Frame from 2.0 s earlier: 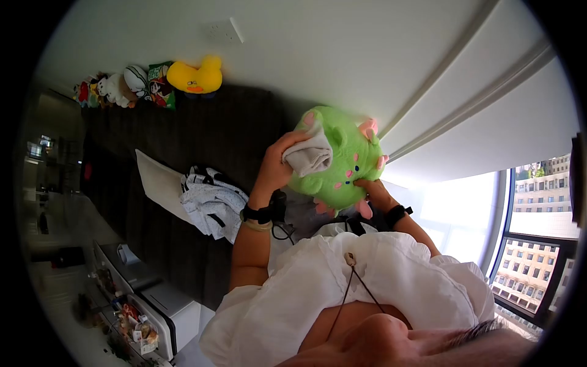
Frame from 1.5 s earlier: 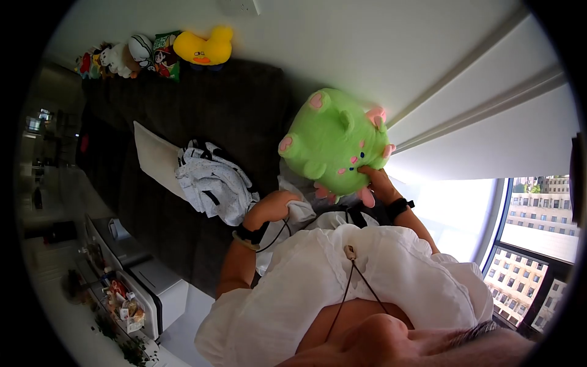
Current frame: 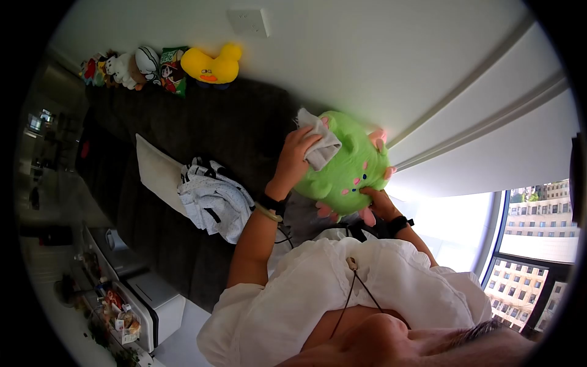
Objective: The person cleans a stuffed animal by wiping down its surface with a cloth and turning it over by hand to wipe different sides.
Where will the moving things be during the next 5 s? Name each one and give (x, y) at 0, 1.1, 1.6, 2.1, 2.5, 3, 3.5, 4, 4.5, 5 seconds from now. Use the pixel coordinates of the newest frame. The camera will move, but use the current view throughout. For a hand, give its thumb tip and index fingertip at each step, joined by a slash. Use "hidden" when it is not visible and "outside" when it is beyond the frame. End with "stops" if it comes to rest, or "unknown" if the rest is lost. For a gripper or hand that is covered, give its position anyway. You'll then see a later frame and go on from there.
green plush toy with pink ears: (343, 164) (339, 167) (338, 163) (360, 149) (328, 144) (333, 153) (336, 157) stops
light gray cloth: (319, 141) (309, 126) (278, 220) (264, 220) (266, 225) (263, 217) (259, 211) (380, 211) (401, 196) (414, 181)
left hand: (305, 154)/(319, 135) (311, 130)/(312, 125) (282, 219)/(279, 216) (269, 225)/(266, 226) (269, 230)/(266, 225) (265, 224)/(262, 218) (262, 216)/(259, 209) (376, 253)/(376, 205) (384, 193)/(380, 172) (404, 198)/(404, 175)
right hand: (364, 189)/(359, 182) (367, 189)/(361, 183) (369, 188)/(363, 183) (385, 155)/(379, 135) (352, 148)/(346, 129) (349, 152)/(350, 127) (367, 170)/(379, 143) (361, 242)/(374, 198) (414, 199)/(394, 198) (421, 190)/(403, 178)

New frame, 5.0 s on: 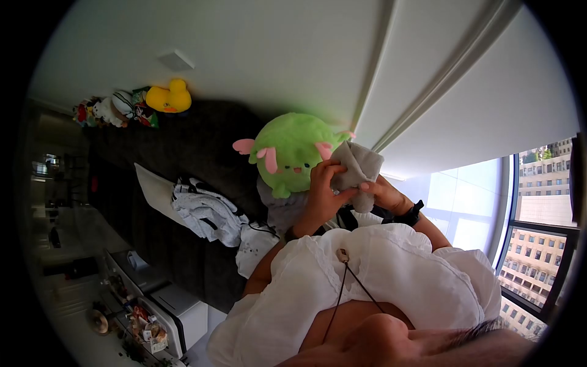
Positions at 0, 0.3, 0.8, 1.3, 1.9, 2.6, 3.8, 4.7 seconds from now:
green plush toy with pink ears: (295, 152) (295, 152) (295, 152) (295, 152) (295, 152) (295, 152) (298, 164) (304, 161)
light gray cloth: (358, 170) (346, 182) (356, 185) (377, 191) (368, 181) (376, 171) (301, 166) (345, 145)
left hand: (352, 189)/(343, 166) (311, 174)/(318, 157) (318, 171)/(335, 163) (358, 187)/(359, 175) (371, 189)/(371, 170) (370, 185)/(371, 154) (282, 171)/(272, 160) (281, 172)/(272, 160)
right hand: (363, 180)/(348, 168) (372, 170)/(356, 168) (379, 179)/(370, 174) (397, 172)/(372, 170) (403, 182)/(373, 170) (377, 178)/(363, 171) (320, 164)/(298, 156) (363, 150)/(346, 134)

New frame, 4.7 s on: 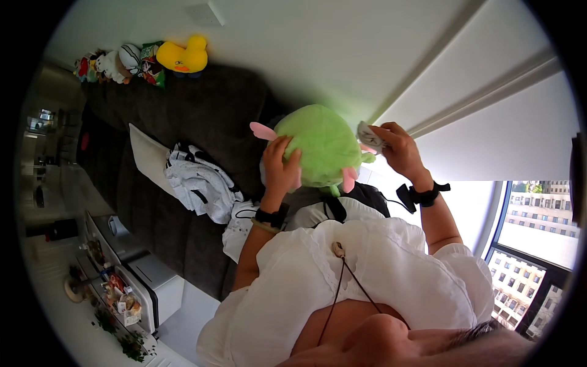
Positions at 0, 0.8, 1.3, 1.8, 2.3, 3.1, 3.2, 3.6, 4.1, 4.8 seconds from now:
light gray cloth: (370, 138) (326, 143) (382, 149) (362, 148) (324, 169) (358, 136) (359, 138) (358, 139) (308, 147) (322, 176)
left hand: (297, 153)/(290, 138) (304, 146)/(302, 136) (296, 141)/(293, 136) (270, 143)/(266, 139) (290, 133)/(285, 129) (290, 129)/(285, 123) (295, 130)/(287, 118) (297, 146)/(298, 127) (296, 110)/(295, 121) (290, 102)/(294, 115)
right hand: (386, 146)/(374, 127) (343, 148)/(325, 133) (391, 155)/(384, 140) (372, 153)/(363, 138) (341, 178)/(328, 161) (369, 146)/(362, 125) (368, 148)/(362, 127) (368, 149)/(362, 127) (324, 156)/(309, 135) (333, 179)/(319, 168)

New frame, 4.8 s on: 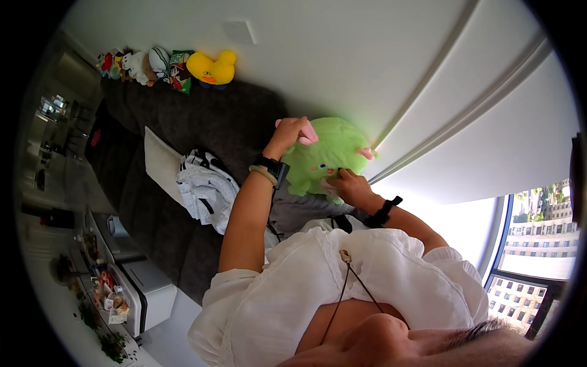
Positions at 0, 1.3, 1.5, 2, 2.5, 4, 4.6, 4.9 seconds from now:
light gray cloth: (330, 188) (360, 163) (359, 164) (358, 166) (353, 163) (359, 159) (396, 180) (396, 187)
left hand: (308, 118)/(309, 130) (319, 160)/(322, 146) (321, 145)/(321, 129) (320, 145)/(319, 138) (318, 140)/(319, 131) (318, 134)/(309, 134) (356, 181)/(362, 172) (358, 150)/(365, 132)
right hand: (341, 191)/(329, 180) (366, 171)/(358, 139) (365, 172)/(358, 140) (364, 173)/(357, 142) (357, 170)/(351, 142) (360, 163)/(356, 139) (392, 178)/(403, 144) (393, 188)/(404, 154)

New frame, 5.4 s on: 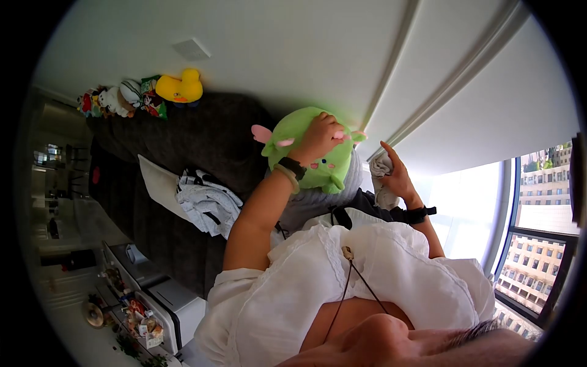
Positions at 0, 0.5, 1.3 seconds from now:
left hand: (343, 142)/(341, 130) (319, 173)/(320, 163) (301, 229)/(296, 218)
right hand: (380, 178)/(383, 142) (379, 174)/(385, 153) (397, 168)/(377, 162)

